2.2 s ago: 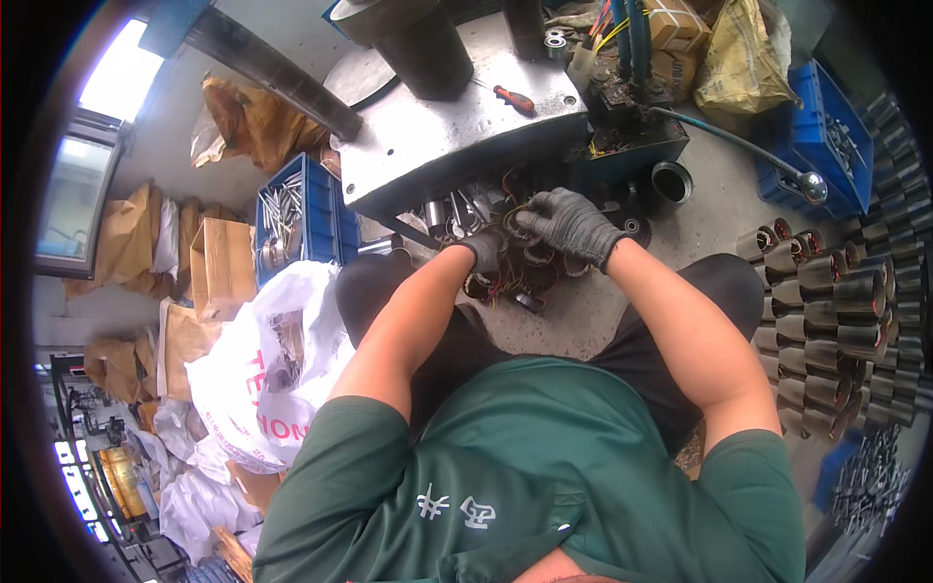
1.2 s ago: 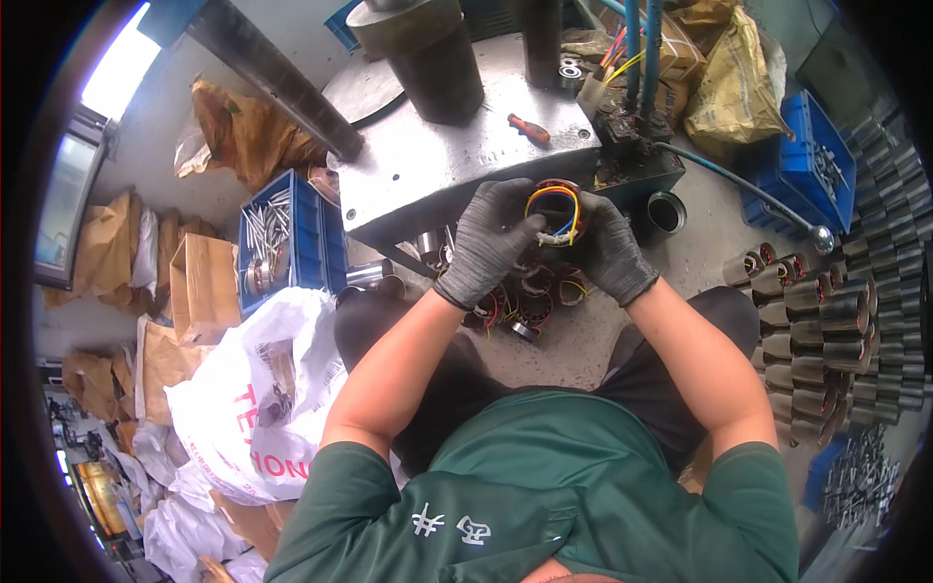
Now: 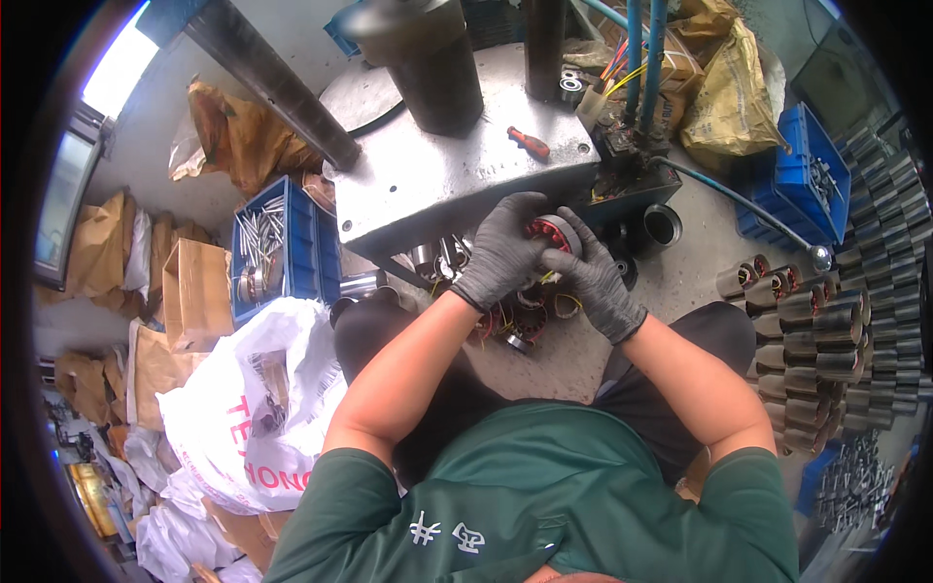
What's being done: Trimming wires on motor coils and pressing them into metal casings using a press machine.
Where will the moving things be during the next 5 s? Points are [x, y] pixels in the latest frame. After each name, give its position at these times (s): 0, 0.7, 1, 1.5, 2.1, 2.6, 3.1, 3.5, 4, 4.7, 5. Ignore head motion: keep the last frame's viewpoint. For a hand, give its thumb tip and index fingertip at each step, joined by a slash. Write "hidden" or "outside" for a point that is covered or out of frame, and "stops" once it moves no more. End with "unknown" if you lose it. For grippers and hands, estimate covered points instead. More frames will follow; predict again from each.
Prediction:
wound motor coil with colored wires: [553, 238] [542, 166] outside outside stops
left hand: [552, 237]/[540, 203] [566, 209]/[514, 123] outside outside outside outside [336, 19]/[310, 1] [377, 357]/[370, 342] [400, 425]/[393, 423] [398, 443]/[389, 438] [428, 451]/[399, 429]
right hand: [550, 250]/[557, 211] [580, 192]/[532, 194] [532, 228]/[504, 238] [502, 255]/[483, 252] [488, 285]/[475, 272] [486, 298]/[478, 278] [511, 312]/[499, 289] [591, 291]/[574, 250] [627, 238]/[608, 213] [620, 239]/[603, 219] [615, 242]/[596, 221]

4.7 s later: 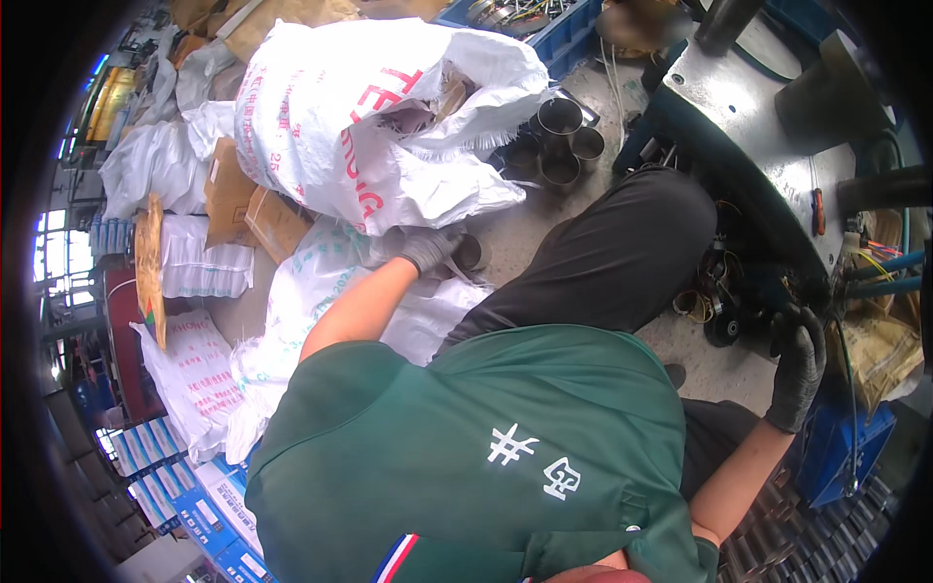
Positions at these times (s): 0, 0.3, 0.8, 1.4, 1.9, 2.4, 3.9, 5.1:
shiny cylindrical metal casing: [465, 254] [473, 255] [616, 88] [821, 134] [818, 262] [803, 261] [796, 178] hidden
press lever with ball knob: [853, 396] [853, 396] [853, 396] [853, 396] [853, 396] [853, 396] [862, 391] [890, 355]
left hand: [464, 246]/[458, 233] [476, 276]/[472, 236] [588, 95]/[581, 43] [816, 111]/[820, 109] [830, 232]/[823, 225] [815, 265]/[814, 227] [753, 129]/[796, 189] unknown
right hand: [804, 333]/[802, 307] [802, 331]/[801, 304] [785, 311]/[789, 287] [839, 498]/[856, 498] [815, 312]/[799, 259] [781, 312]/[803, 268] [878, 449]/[890, 451] unknown

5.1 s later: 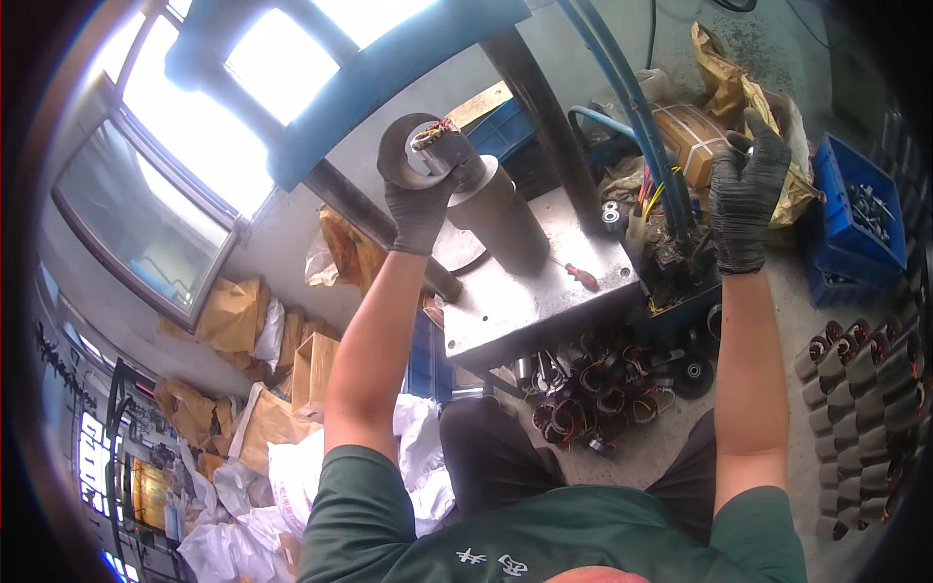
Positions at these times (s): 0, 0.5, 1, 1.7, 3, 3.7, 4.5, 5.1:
shiny cylindrical metal casing: [417, 153] [406, 124] [404, 106] [416, 106] [431, 122] [443, 120] [442, 130] [445, 136]
press lever with ball knob: [711, 207] [713, 214] [723, 223] [738, 231] [731, 311] stops
left hand: [463, 166]/[417, 140] [450, 140]/[392, 125] [430, 113]/[411, 112] [448, 127]/[417, 123] [470, 145]/[430, 137] [480, 141]/[439, 139] [453, 134]/[446, 128] [472, 138]/[438, 130]
right hand: [727, 147]/[747, 112] [724, 147]/[742, 114] [742, 142]/[746, 121] [738, 147]/[738, 145] [745, 393]/[762, 391] [759, 369]/[759, 359] [755, 381]/[755, 368] [749, 383]/[762, 382]

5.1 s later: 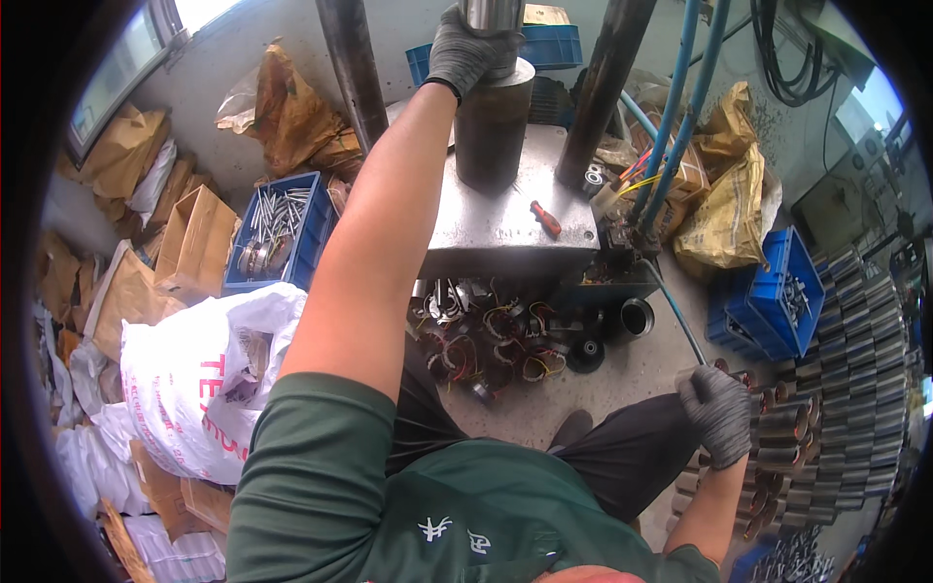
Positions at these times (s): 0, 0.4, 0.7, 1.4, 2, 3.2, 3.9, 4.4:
shiny cylindrical metal casing: [491, 16] [491, 23] [493, 27] [494, 34] [496, 38] [492, 39] [493, 40] [492, 32]
press lever with ball knob: [679, 318] [681, 317] [682, 315] [683, 308] [686, 311] [686, 312] [686, 305] [714, 237]
left hand: [520, 34]/[487, 7] [512, 30]/[492, 16] [512, 31]/[489, 13] [506, 29]/[478, 17] [510, 34]/[483, 25] [505, 40]/[481, 32] [506, 46]/[484, 37] [507, 51]/[485, 40]
right hand: [687, 384]/[697, 388] [689, 383]/[698, 384] [692, 384]/[701, 383] [703, 381]/[700, 370] [702, 381]/[699, 373] [707, 378]/[701, 367] [718, 365]/[710, 351] [764, 169]/[762, 160]

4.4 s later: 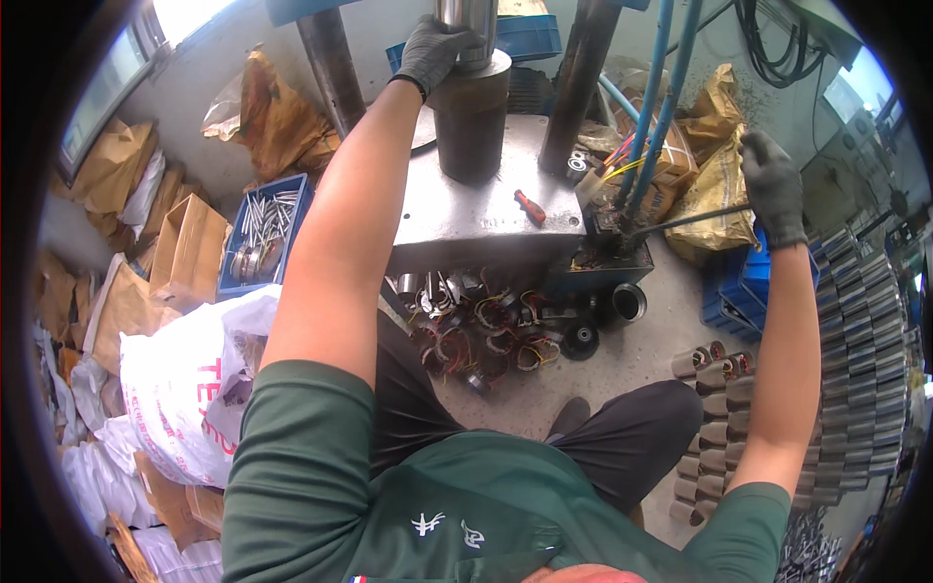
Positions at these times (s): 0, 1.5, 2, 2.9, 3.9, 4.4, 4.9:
shiny cylindrical metal casing: [466, 26] [441, 178] [397, 165] [525, 208] [760, 481] [847, 529] hidden
press lever with ball knob: [700, 217] [702, 280] stops
short gray metal spacer tube: [472, 61] hidden [511, 94] [468, 38] stops
left hand: [481, 44]/[460, 34] [463, 192]/[465, 174] [413, 170]/[418, 166] [503, 213]/[520, 185] [479, 343]/[506, 313] [507, 347]/[526, 322] [474, 341]/[490, 313]
right hand: [747, 146]/[744, 137] [473, 229]/[478, 168] [485, 121]/[516, 74] [554, 213]/[538, 187] [766, 491]/[759, 491] [809, 499]/[807, 500] [794, 459]/[791, 455]

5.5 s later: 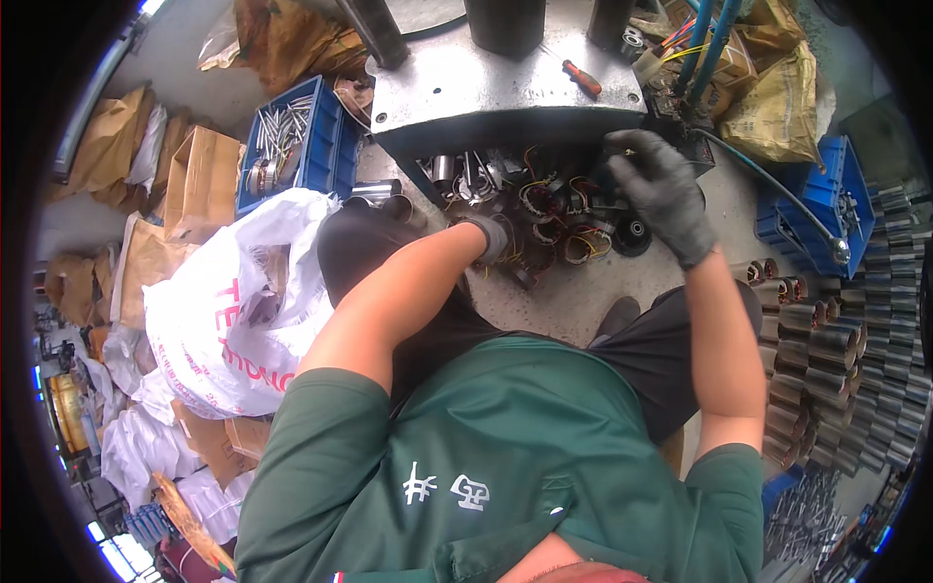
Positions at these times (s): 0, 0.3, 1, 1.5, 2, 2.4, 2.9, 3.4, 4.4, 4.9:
wound motor coil with colored wires: hidden [499, 241] [570, 290] [552, 335] [551, 342] [570, 294] [610, 177] [592, 95] [590, 121] [588, 137]
left hand: [494, 249]/[500, 237] [488, 260]/[489, 249] [540, 157]/[543, 150] [581, 186]/[583, 159] [580, 165]/[581, 141] [576, 174]/[578, 151] [575, 146]/[576, 122] [608, 143]/[600, 123] [573, 131]/[582, 105] [589, 142]/[609, 130]
right hand: [616, 166]/[614, 148] [569, 192]/[570, 178] [589, 189]/[587, 186] [563, 345]/[557, 341] [555, 342]/[552, 336] [551, 342]/[546, 341] [628, 189]/[631, 175] [637, 137]/[633, 123] [644, 121]/[595, 119] [620, 139]/[592, 131]

